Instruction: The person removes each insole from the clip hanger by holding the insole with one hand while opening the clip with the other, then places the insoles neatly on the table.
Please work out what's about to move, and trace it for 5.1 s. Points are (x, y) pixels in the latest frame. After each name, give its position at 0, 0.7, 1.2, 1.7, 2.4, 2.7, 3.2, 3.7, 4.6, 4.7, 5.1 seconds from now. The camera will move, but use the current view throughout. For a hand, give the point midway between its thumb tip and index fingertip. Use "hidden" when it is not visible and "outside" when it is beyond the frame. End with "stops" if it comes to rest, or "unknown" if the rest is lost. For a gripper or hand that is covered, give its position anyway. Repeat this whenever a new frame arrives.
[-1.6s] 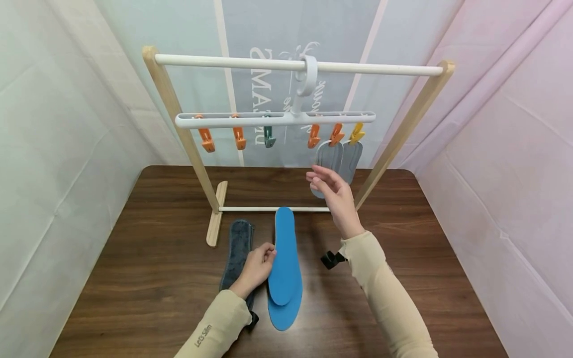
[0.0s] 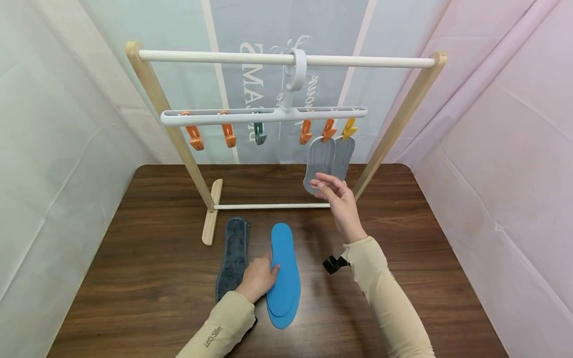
light gray insole: (319, 164) (319, 164) (319, 164) (319, 164) (319, 164) (319, 164) (319, 164) (324, 168) (326, 186) (327, 186) (326, 191)
left hand: (279, 266) (281, 265) (283, 263) (293, 258) (304, 207) (308, 196) (313, 175) (320, 169) (320, 186) (320, 187) (319, 193)
right hand: (322, 179) (328, 176) (331, 172) (336, 167) (342, 161) (345, 158) (345, 158) (347, 158) (346, 146) (344, 144) (340, 138)

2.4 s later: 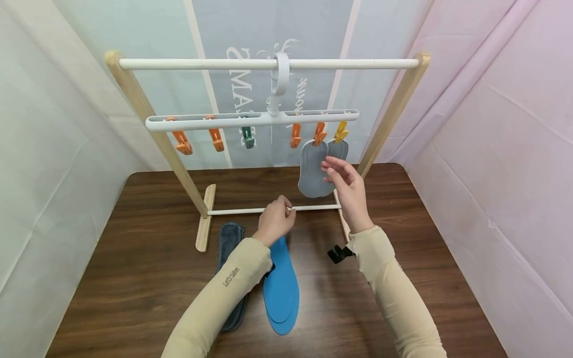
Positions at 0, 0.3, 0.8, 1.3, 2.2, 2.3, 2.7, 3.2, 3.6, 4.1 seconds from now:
light gray insole: (312, 169) (312, 169) (312, 169) (314, 171) (316, 188) (317, 188) (316, 193) (317, 196) (317, 198) (315, 213)
left hand: (296, 210) (300, 199) (304, 178) (311, 171) (312, 188) (312, 190) (311, 196) (311, 200) (308, 203) (306, 216)
right hand: (332, 163) (334, 160) (334, 159) (336, 160) (335, 147) (333, 146) (328, 140) (324, 138) stops

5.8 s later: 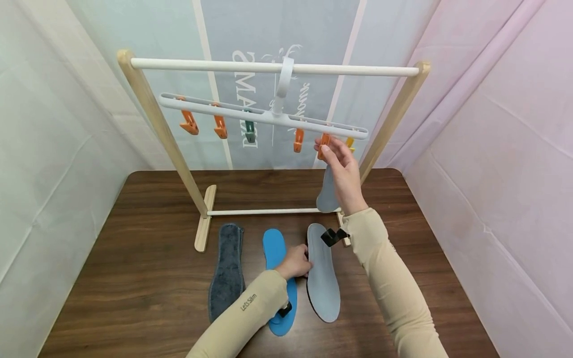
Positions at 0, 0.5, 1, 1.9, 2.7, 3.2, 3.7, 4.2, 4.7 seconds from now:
light gray insole: (327, 190) (327, 190) (327, 190) (327, 190) (340, 184) (343, 187) (346, 196) (343, 203) (340, 207)
left hand: (315, 263) (312, 260) (310, 254) (313, 226) (330, 194) (340, 193) (341, 205) (335, 212) (335, 216)
right hand: (328, 140) (330, 140) (336, 144) (345, 158) (367, 161) (368, 160) (372, 161) (363, 156) (356, 153)

